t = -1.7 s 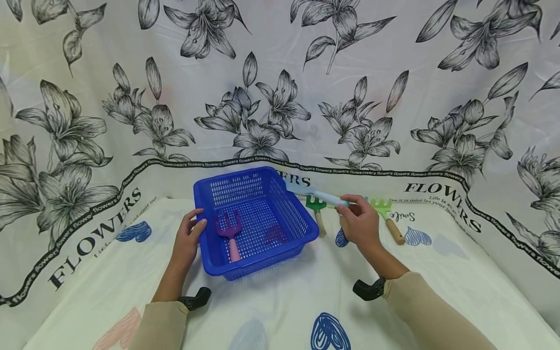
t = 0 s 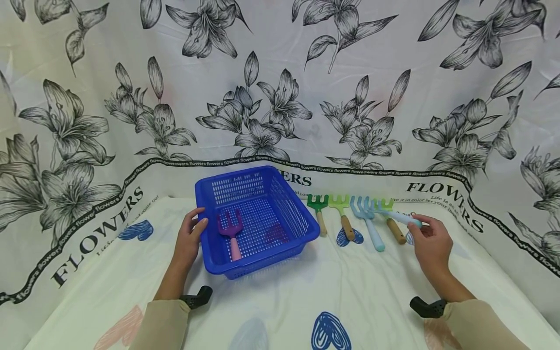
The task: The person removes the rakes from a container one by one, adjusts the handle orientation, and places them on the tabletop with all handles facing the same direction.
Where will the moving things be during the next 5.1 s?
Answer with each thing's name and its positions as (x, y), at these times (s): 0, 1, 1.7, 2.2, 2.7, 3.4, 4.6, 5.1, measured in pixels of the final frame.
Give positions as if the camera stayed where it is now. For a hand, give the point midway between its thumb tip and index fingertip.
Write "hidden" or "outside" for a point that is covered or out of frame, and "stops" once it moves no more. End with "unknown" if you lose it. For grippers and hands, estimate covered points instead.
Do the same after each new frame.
light blue toy rake: (391, 214) (421, 220) (418, 219) (416, 221) stops
right hand: (410, 220) (442, 227) (435, 235) (433, 245) (430, 245) (399, 226) (325, 216) (301, 219)

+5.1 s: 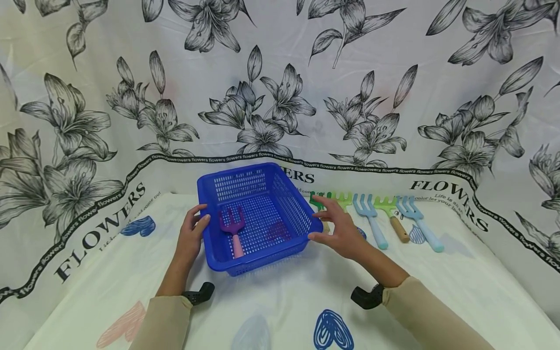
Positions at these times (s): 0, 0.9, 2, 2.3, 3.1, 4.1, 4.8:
right hand: (305, 217) (262, 220) (232, 218) (228, 226) (231, 247) (236, 246) (232, 232)

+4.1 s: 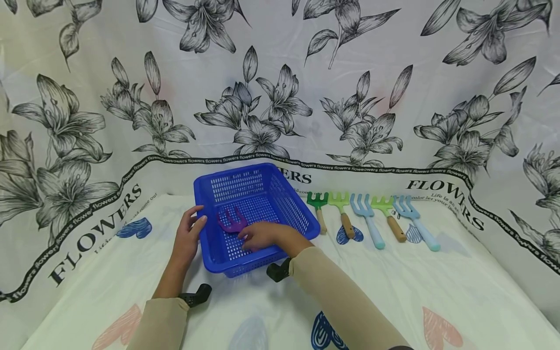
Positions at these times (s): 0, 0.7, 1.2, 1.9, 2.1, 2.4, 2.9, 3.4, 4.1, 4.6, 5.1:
purple rake with pink handle: (239, 230) (237, 225) (239, 220) (244, 215) (243, 212) (246, 202) (277, 197) (305, 201) (346, 198) (377, 201) (412, 203)
right hand: (233, 247) (228, 233) (237, 222) (246, 209) (245, 206) (253, 198) (288, 192) (318, 195) (373, 189) (403, 191) (435, 197)

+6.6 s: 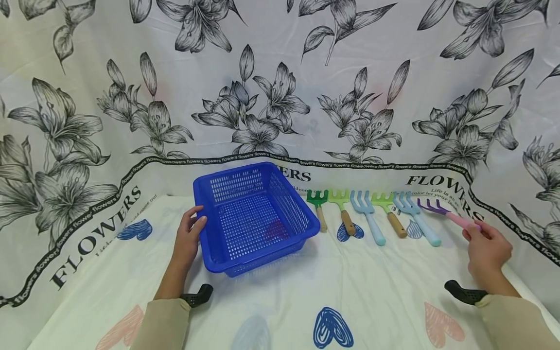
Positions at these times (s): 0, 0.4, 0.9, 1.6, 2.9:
right hand: (470, 223) (466, 238) (466, 241) (466, 242) (428, 236)

